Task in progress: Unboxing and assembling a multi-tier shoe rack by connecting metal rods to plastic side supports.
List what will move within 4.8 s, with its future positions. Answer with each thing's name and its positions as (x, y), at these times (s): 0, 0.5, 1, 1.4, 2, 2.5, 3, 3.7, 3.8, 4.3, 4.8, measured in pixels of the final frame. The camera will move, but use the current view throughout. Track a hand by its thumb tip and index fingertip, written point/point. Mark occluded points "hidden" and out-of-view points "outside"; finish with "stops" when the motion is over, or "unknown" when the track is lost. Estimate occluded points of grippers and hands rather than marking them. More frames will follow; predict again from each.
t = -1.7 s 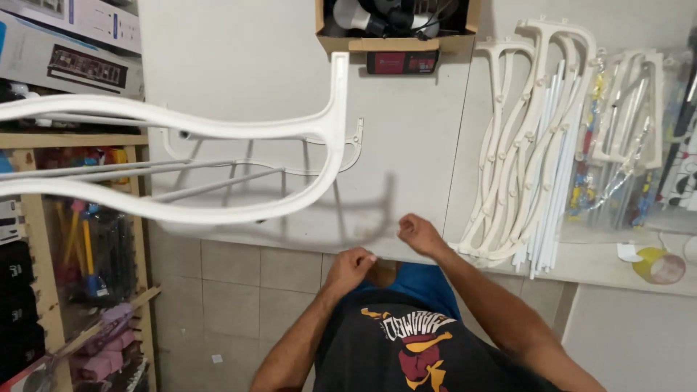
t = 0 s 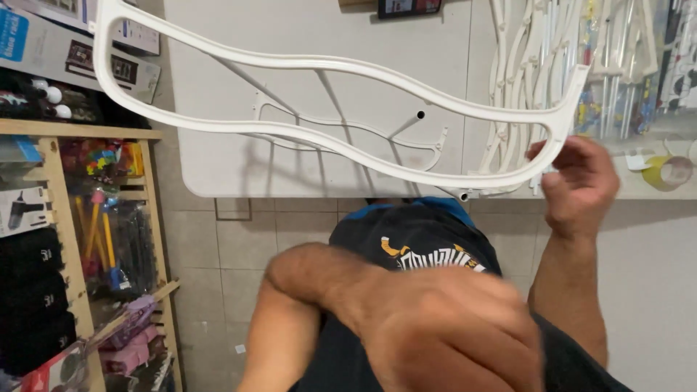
white wavy plastic side support: (327, 103) (317, 113) (282, 126) (260, 119) (253, 109) (236, 108) (237, 113) (333, 219) (334, 229) (337, 223) (341, 183)
white wavy plastic side support: (348, 139) (380, 126) (374, 122) (347, 135) (337, 137) (322, 153) (314, 165) (333, 200) (332, 196) (329, 192) (337, 179)
white metal rod: (330, 96) (312, 98) (294, 100) (279, 102) (268, 100) (259, 110) (259, 116) hidden hidden hidden hidden
white metal rod: (449, 183) (452, 168) (436, 144) (390, 156) (377, 153) (376, 156) (382, 182) (439, 214) (456, 223) (461, 210) hidden
white metal rod: (405, 126) (381, 121) (357, 115) (339, 111) (331, 107) (332, 111) (336, 130) (400, 185) (402, 182) (410, 170) (418, 156)
white metal rod: (242, 76) (240, 89) (239, 103) (238, 114) (217, 114) (197, 124) (185, 127) (231, 201) (237, 211) (240, 210) hidden
white metal rod: hidden (205, 124) hidden hidden hidden (159, 158) (169, 160) (236, 247) (238, 253) (248, 260) (251, 219)
white metal rod: hidden (280, 142) hidden hidden hidden hidden hidden (310, 228) (315, 234) (327, 238) (329, 203)
white metal rod: hidden (380, 148) (361, 148) hidden hidden hidden hidden hidden hidden hidden hidden
left hand: outside/(514, 391) (431, 171)/(401, 168) (407, 179)/(368, 161) (346, 175)/(311, 156) (285, 178)/(269, 185) (255, 161)/(275, 140) (270, 171)/(292, 163) (375, 270)/(407, 262) (386, 264)/(407, 271) (403, 252)/(424, 259) (408, 217)/(412, 231)

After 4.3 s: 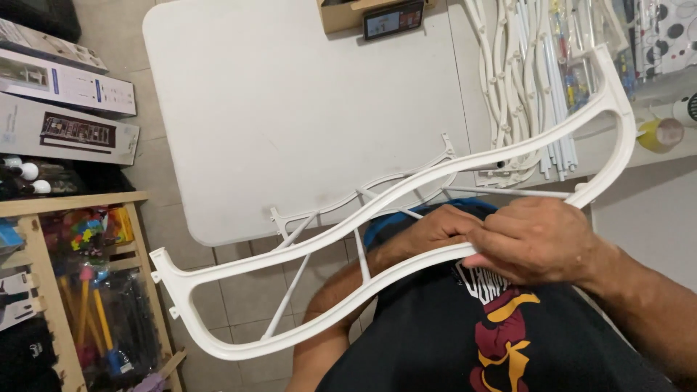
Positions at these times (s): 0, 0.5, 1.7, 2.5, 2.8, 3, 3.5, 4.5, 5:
white wavy plastic side support: (397, 226) (401, 182) (416, 187) (424, 192) (427, 194) (424, 194) (423, 194) (445, 207) (449, 199)
white wavy plastic side support: (368, 203) (380, 186) (381, 193) (382, 192) (386, 192) (382, 191) (378, 189) (380, 176) (380, 174)
white metal rod: (506, 193) hidden hidden (513, 175) (512, 172) (508, 172) (506, 169) (578, 185) (578, 167)
white metal rod: (455, 160) (462, 144) (468, 144) (471, 147) (477, 147) (477, 147) (474, 143) hidden hidden
white metal rod: (297, 232) hidden hidden hidden hidden hidden hidden (323, 198) (324, 194)
white metal rod: (286, 296) (291, 250) (304, 260) (304, 267) (312, 269) (309, 267) (306, 268) (311, 258) (312, 253)
white metal rod: (362, 256) (367, 218) (379, 223) (380, 232) (385, 233) (381, 234) (381, 234) (391, 244) (395, 239)
left hand: (471, 243)/(489, 248) (479, 202)/(479, 218) (494, 219)/(505, 177) (388, 175)/(419, 172) (400, 180)/(417, 179) (395, 187)/(409, 186) (400, 185)/(400, 186) (409, 181)/(431, 193) (434, 187)/(432, 173)
right hand: (463, 264)/(479, 240) (467, 217)/(478, 195) (483, 223)/(500, 203) (486, 228)/(503, 213) (492, 231)/(511, 216) (491, 230)/(511, 217) (491, 224)/(514, 213) (424, 195)/(414, 157) (424, 187)/(439, 166)

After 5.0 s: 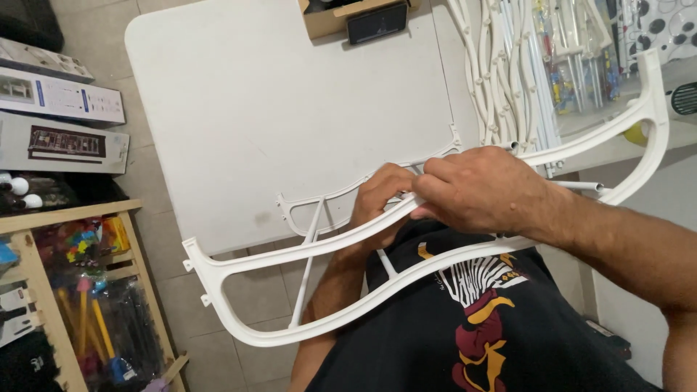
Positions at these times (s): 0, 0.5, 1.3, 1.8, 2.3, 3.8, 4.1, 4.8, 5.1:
white wavy plastic side support: (436, 223) (447, 227) (456, 188) (453, 153) (442, 178) (436, 180) (432, 176) (430, 183) (438, 175)
white wavy plastic side support: (370, 193) (388, 195) (406, 192) (410, 170) (373, 176) (353, 184) stops
white metal rod: (561, 184) (545, 186) (554, 174) (553, 158) (533, 165) (510, 179) (513, 174) (511, 175) (518, 174)
white metal rod: hidden (478, 161) (493, 145) (499, 128) hidden (467, 143) (470, 138) (469, 141) (476, 140)
white metal rod: (305, 278) (318, 283) (332, 258) (324, 234) (310, 242) (300, 243) stops
white metal rod: (384, 261) (389, 246) (400, 230) hidden hidden hidden hidden hidden hidden
white metal rod: hidden (452, 214) hidden hidden (464, 186) hidden hidden hidden hidden
left hand: (421, 212)/(420, 195) (400, 285)/(427, 274) (406, 246)/(422, 252) (392, 222)/(413, 230) (399, 234)/(411, 241) (402, 233)/(407, 243) (398, 227)/(411, 237) (395, 238)/(407, 247) (397, 230)/(404, 246)
right hand: (412, 209)/(426, 188) (486, 271)/(483, 239) (451, 238)/(463, 216) (425, 226)/(423, 191) (388, 259)/(419, 235) (392, 253)/(423, 230) (384, 251)/(421, 229) (387, 258)/(426, 240) (389, 252)/(422, 228)

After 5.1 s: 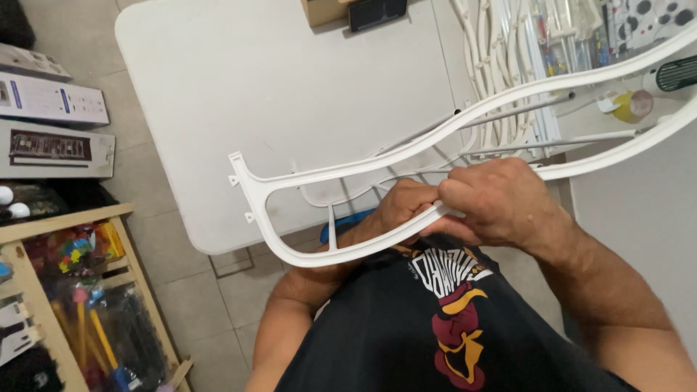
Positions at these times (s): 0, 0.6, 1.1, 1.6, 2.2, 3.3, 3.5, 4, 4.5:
white wavy plastic side support: (468, 150) (471, 145) (472, 153) (475, 151) (469, 155) (466, 182) (466, 196) (477, 184) (468, 178)
white metal rod: (506, 113) (507, 112) (509, 114) (508, 116) (507, 115) (493, 119) (482, 121) (493, 120) (486, 128)
white metal rod: (332, 226) (335, 222) (335, 232) (338, 232) (333, 232) (349, 254) (356, 265) (359, 258) (350, 255)
left hand: (433, 205)/(434, 223) (294, 228)/(301, 237) (350, 178)/(377, 144) (347, 177)/(375, 172) (348, 177)/(367, 182) (359, 203)/(389, 212) (371, 220)/(389, 227) (330, 212)/(330, 200) (363, 288)/(403, 286)
right hand: (424, 228)/(454, 203) (428, 225)/(453, 199) (429, 230)/(450, 204) (406, 228)/(428, 201) (373, 181)/(365, 156) (394, 207)/(403, 193) (403, 221)/(401, 207) (408, 215)/(411, 193) (406, 209)/(404, 185)

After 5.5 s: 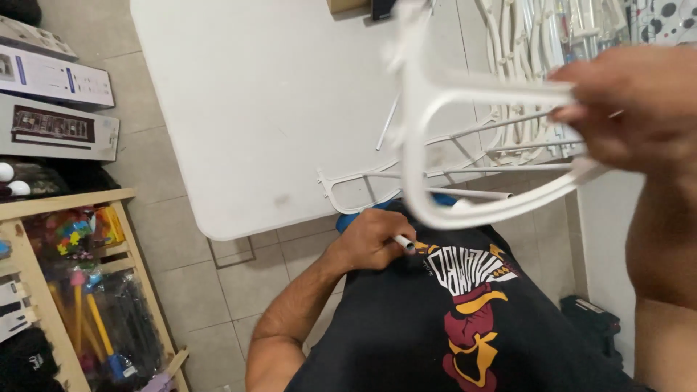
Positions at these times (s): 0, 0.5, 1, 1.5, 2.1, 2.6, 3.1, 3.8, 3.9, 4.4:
white wavy plastic side support: (544, 147) (593, 191) (622, 217) (611, 122) (554, 67) (529, 50) stops
white wavy plastic side support: (405, 174) (367, 153) (353, 154) stops
white metal rod: (392, 114) (392, 114) (392, 114) (392, 114) (392, 114) (392, 114) (392, 114) outside outside outside
white metal rod: (523, 168) (529, 127) (504, 131) stops
white metal rod: (512, 122) (470, 91) (443, 97) stops
white metal rod: (383, 175) (305, 145) (278, 148) stops
white metal rod: (390, 232) (291, 203) (267, 211) stops
white metal rod: hidden (369, 172) (347, 176) stops
white metal rod: hidden (450, 153) (427, 155) stops
left hand: (406, 242)/(412, 245) (303, 210)/(305, 207) (351, 231)/(349, 223) (511, 232)/(506, 221) (543, 121)/(539, 113) (525, 100)/(517, 99) (458, 205)/(446, 204) (382, 280)/(385, 283) (380, 271)/(381, 269) (418, 265)/(407, 262)

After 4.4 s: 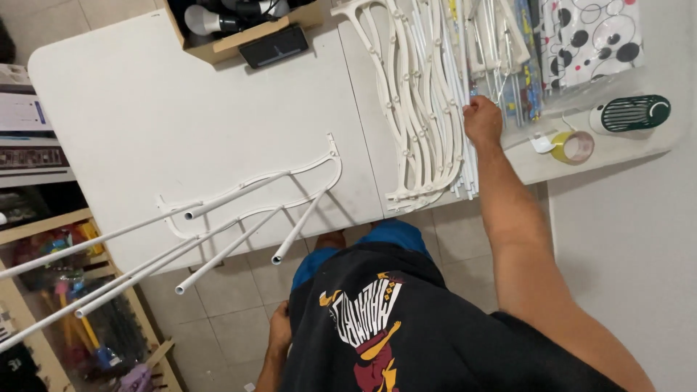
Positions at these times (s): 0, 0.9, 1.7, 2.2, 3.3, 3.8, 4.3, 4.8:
white metal rod: (301, 225) (301, 225) (299, 235) (387, 174) hidden hidden hidden hidden
white metal rod: (240, 194) (240, 194) (240, 194) (240, 194) (240, 194) (239, 189) (200, 113) (462, 102)
left hand: (304, 311)/(302, 304) (296, 261)/(298, 255) (331, 229)/(322, 203) (330, 230)/(324, 208) (313, 195)/(298, 174) (309, 182)/(290, 166) (309, 189)/(290, 159) (306, 190)/(288, 162)
right hand: (467, 107)/(466, 108) (319, 226)/(317, 191) (273, 234)/(302, 251) (348, 193)/(363, 187) (309, 178)/(310, 147) (231, 170)/(239, 187) (194, 134)/(227, 154) (446, 146)/(446, 156)

